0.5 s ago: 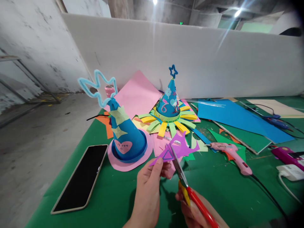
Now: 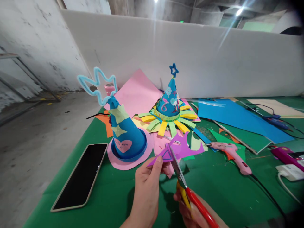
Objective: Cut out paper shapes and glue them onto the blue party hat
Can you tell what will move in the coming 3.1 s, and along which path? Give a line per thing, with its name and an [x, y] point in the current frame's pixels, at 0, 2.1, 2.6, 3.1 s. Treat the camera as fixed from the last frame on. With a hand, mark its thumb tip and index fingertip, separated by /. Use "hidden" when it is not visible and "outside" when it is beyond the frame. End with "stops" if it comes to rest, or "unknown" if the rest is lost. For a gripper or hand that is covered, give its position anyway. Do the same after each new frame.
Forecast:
scissors with red and yellow handles: [184, 184] hidden hidden [191, 181]
purple paper with a drawn triangle: [167, 155] [166, 157] [168, 160] [169, 166]
left hand: [163, 158]/[171, 166] [164, 160]/[170, 167] [165, 161]/[171, 174] [167, 163]/[172, 175]

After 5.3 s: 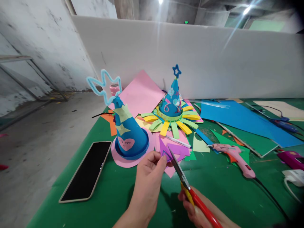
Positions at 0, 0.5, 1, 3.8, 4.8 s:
scissors with red and yellow handles: [187, 186] [189, 188] hidden [191, 191] [190, 194]
purple paper with a drawn triangle: [166, 155] [168, 156] [168, 156] [171, 165] [168, 159]
left hand: [167, 156]/[166, 162] [170, 156]/[168, 162] [169, 156]/[168, 163] [174, 165]/[172, 170] [170, 159]/[169, 165]
right hand: [187, 211]/[180, 205] [191, 204]/[182, 207] unknown

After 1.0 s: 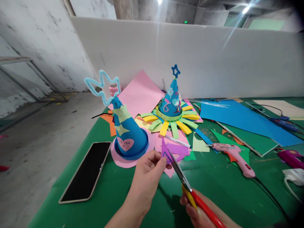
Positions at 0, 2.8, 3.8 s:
purple paper with a drawn triangle: [167, 156] [170, 165] [167, 159]
left hand: [168, 157]/[167, 163] [173, 165]/[171, 170] [169, 159]/[168, 165]

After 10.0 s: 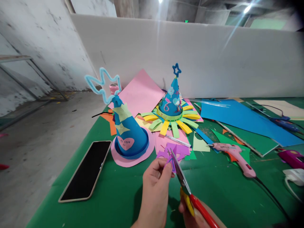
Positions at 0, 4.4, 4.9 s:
scissors with red and yellow handles: [187, 191] [202, 193] [198, 193]
purple paper with a drawn triangle: [171, 164] [156, 157] [165, 165]
left hand: [171, 163]/[171, 169] [156, 157]/[155, 161] [167, 165]/[166, 168]
right hand: [194, 205]/[183, 214] [211, 217]/[197, 198] unknown

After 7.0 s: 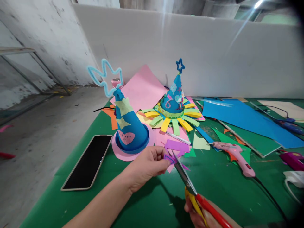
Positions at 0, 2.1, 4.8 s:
purple paper with a drawn triangle: [170, 160] [168, 153] [170, 159]
left hand: [176, 162]/[170, 165] [172, 151]/[168, 161] [175, 157]/[171, 167]

